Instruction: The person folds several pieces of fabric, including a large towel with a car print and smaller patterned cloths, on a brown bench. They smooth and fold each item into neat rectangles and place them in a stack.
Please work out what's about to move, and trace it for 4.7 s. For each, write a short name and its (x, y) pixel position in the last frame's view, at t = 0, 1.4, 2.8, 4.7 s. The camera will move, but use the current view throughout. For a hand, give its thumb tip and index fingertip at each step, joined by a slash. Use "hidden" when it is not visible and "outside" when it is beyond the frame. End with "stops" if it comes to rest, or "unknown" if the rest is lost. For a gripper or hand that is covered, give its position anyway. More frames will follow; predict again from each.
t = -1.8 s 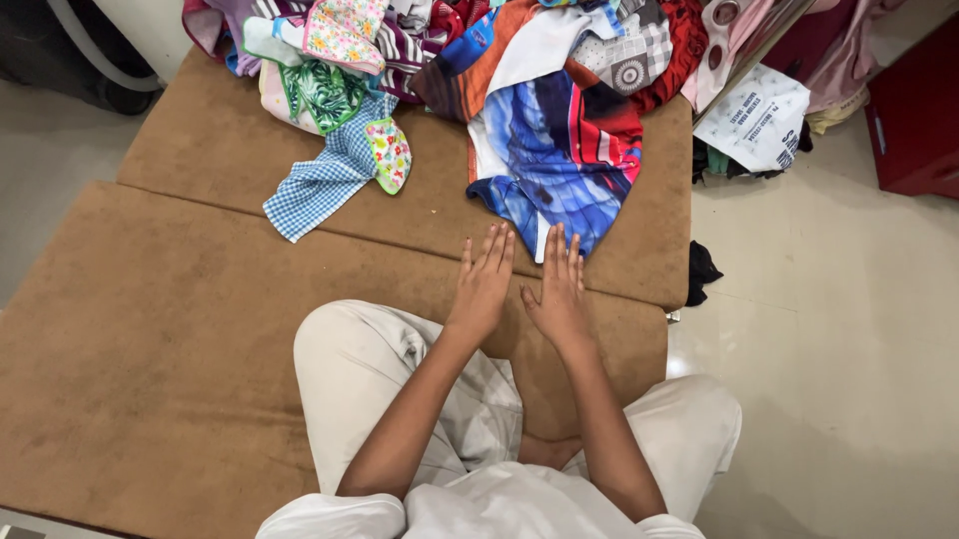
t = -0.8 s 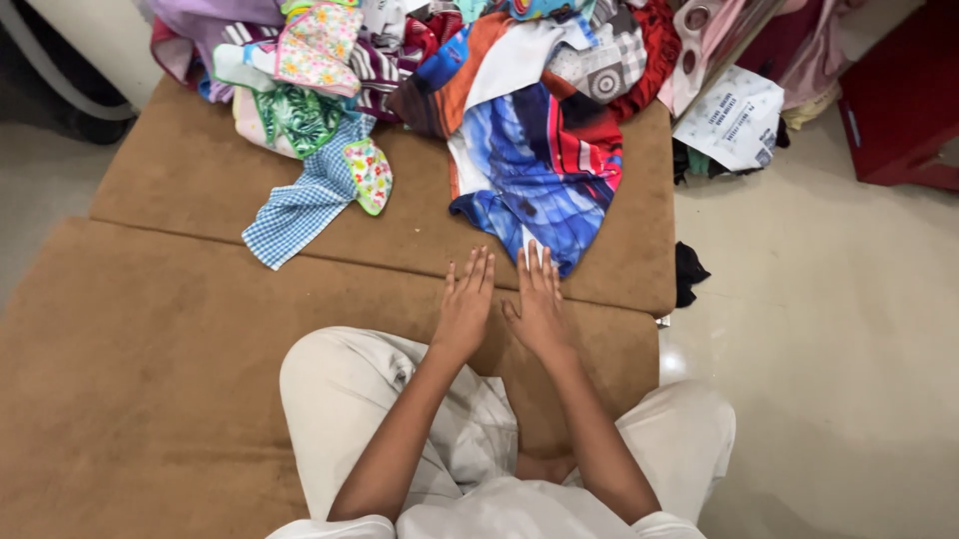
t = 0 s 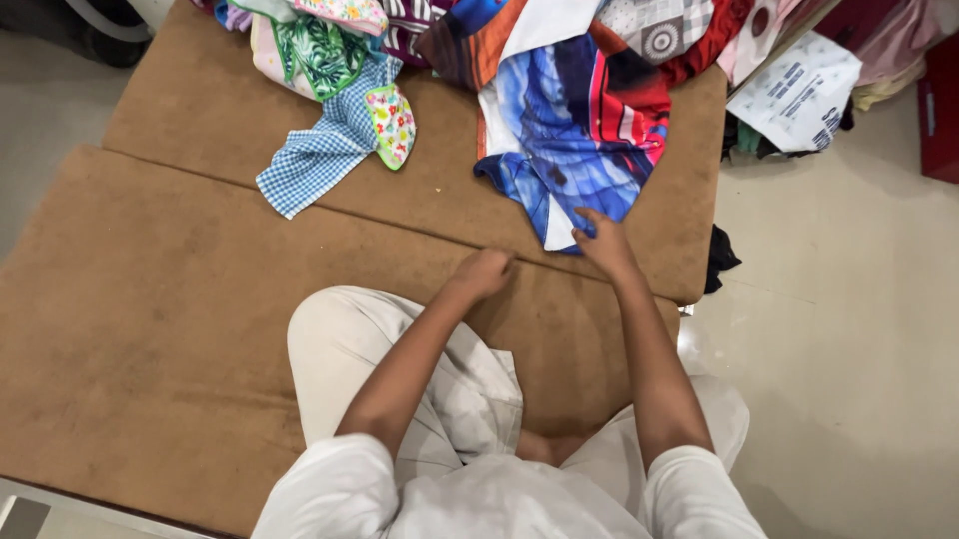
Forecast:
car print towel: (566, 112) (533, 165) (470, 246) (439, 195)
left hand: (509, 269)/(509, 264) (421, 212)/(434, 204) outside/(16, 289) (14, 229)/(20, 229)
right hand: (575, 233)/(579, 211) (647, 262)/(627, 244) unknown

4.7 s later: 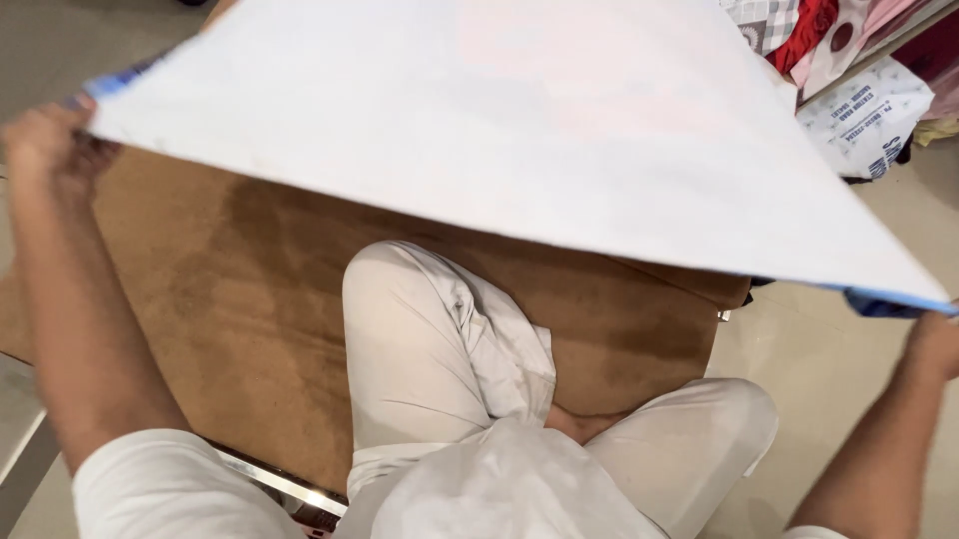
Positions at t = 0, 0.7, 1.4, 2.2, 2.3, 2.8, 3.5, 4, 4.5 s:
car print towel: (517, 135) (543, 179) (547, 162) (536, 151) (536, 151) (545, 158) (576, 145) (531, 136) (530, 139)
left hand: (85, 98)/(90, 100) (176, 153)/(162, 148) (514, 151)/(515, 141) (519, 174)/(521, 169) (523, 173)/(524, 172) (532, 120)/(509, 128) outside (402, 57)/(375, 78) (386, 83)/(363, 101)
right hand: (931, 318)/(941, 307) (870, 365)/(856, 352) (641, 151)/(651, 139) (543, 193)/(536, 179) (542, 194)/(535, 179) (572, 215)/(607, 199) (836, 245)/(848, 229) (620, 225)/(673, 208) (648, 216)/(657, 206)

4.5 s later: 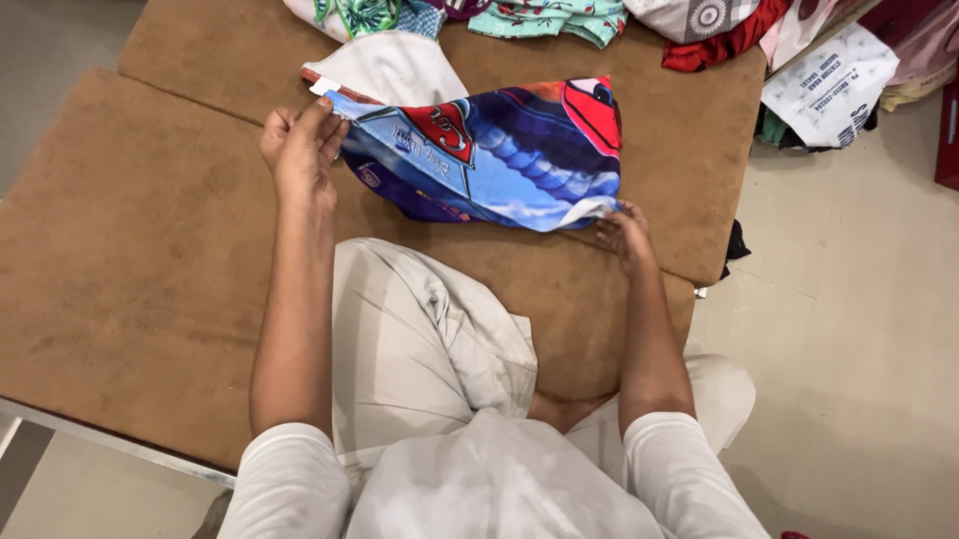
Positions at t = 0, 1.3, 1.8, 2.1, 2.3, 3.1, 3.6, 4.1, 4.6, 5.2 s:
car print towel: (479, 147) (498, 286) (524, 164) outside (612, 19) (570, 191) (554, 204) (539, 177) (537, 164) (531, 173)
blue gingham cloth: (420, 18) (420, 18) (420, 18) (420, 18) (420, 18) (420, 18) (420, 18) (335, 86) (300, 21) (294, 25)
left hand: (322, 103)/(300, 123) (419, 248)/(428, 235) (402, 61)/(397, 58) unknown
right hand: (605, 213)/(613, 202) (591, 261)/(587, 252) (699, 65)/(690, 66) (922, 19)/(916, 10) (868, 82)/(869, 75) (777, 304)/(792, 294) (481, 288)/(481, 262) (431, 274)/(424, 247) (424, 287)/(421, 267) (411, 296)/(415, 266)

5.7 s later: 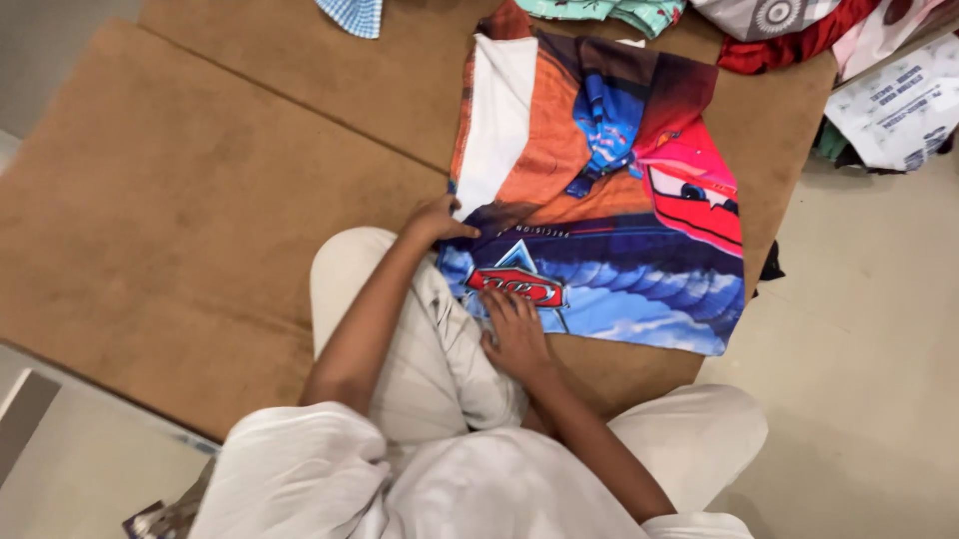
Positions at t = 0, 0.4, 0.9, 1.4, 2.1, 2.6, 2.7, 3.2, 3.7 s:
car print towel: (596, 195) (615, 196) (645, 173) (653, 232) (596, 235) (598, 229) (603, 231) (598, 231) (610, 236)
left hand: (477, 233)/(458, 201) (481, 208)/(493, 183) (581, 223)/(593, 201) (506, 195)/(515, 184) (415, 143)/(429, 143) (418, 147)/(396, 138) (425, 145)/(411, 142) (441, 148)/(441, 157) (476, 198)/(478, 201)
right hand: (483, 333)/(484, 290) (514, 271)/(513, 253) (682, 243)/(669, 227) (852, 431)/(800, 403) (555, 245)/(540, 226) (538, 114)/(541, 123) (522, 126)/(523, 130) (446, 171)/(450, 166) (551, 143)/(550, 137)

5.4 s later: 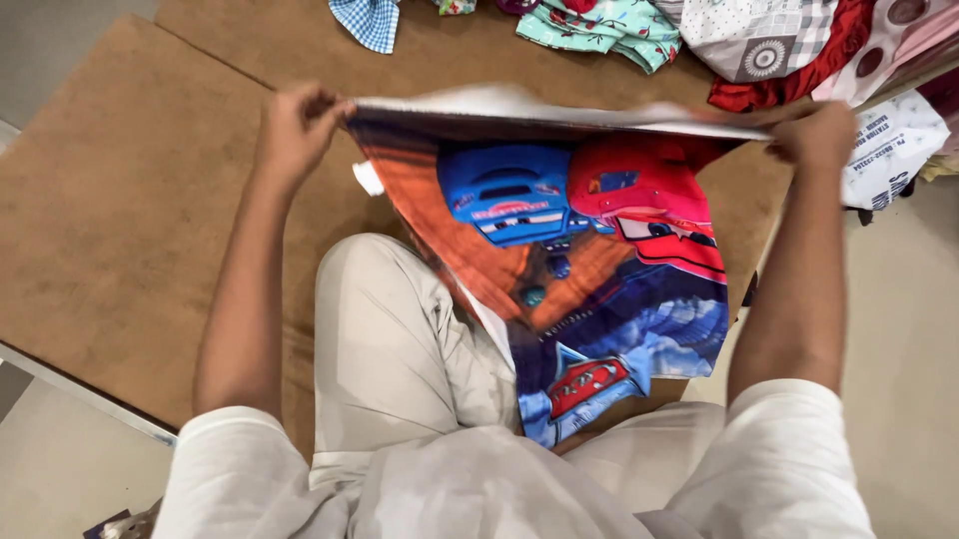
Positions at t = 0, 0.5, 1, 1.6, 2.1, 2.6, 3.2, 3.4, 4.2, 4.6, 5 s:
car print towel: (562, 232) (634, 132) (599, 100) (534, 196) (530, 202) (517, 181) (509, 181) (507, 189) (514, 180) (522, 182) (478, 167)
right hand: (777, 128)/(783, 128) (936, 6)/(938, 1) (947, 204)/(958, 184) (774, 350)/(780, 343) (800, 251)/(806, 246) (694, 121)/(699, 124) (667, 140)/(676, 144) (661, 144)/(670, 145) (669, 176)/(683, 187) (679, 201)/(688, 205) (547, 102)/(548, 66)

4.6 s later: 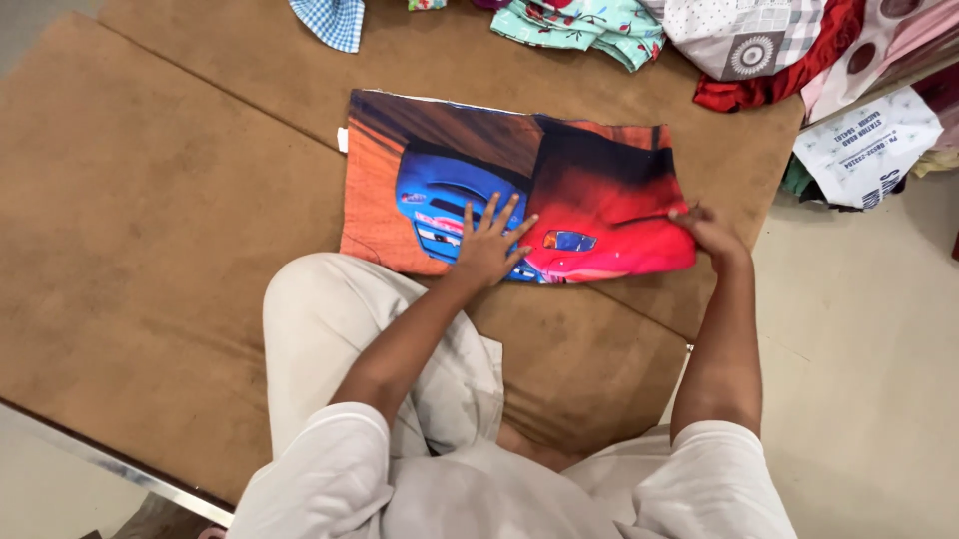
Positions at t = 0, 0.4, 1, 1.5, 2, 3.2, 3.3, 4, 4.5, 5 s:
car print towel: (512, 192) (466, 179) (436, 186) (449, 175) (440, 177) (450, 198) (461, 203) (530, 241) (584, 227) (574, 237)
left hand: (530, 251)/(535, 215) (556, 274)/(534, 231) (406, 223)/(442, 218) (416, 109)/(395, 54) (384, 109)/(369, 110) (362, 200)/(367, 171) (425, 206)/(426, 166) (477, 209)/(434, 196) (520, 160)/(527, 146) (482, 255)/(457, 234)
right hand: (671, 210)/(681, 214) (536, 114)/(537, 78) (384, 176)/(373, 151) (373, 204)/(373, 143) (403, 254)/(407, 224) (526, 288)/(529, 260) (542, 295)/(551, 268) (593, 322)/(615, 299) (654, 292)/(657, 273) (560, 323)/(597, 298)

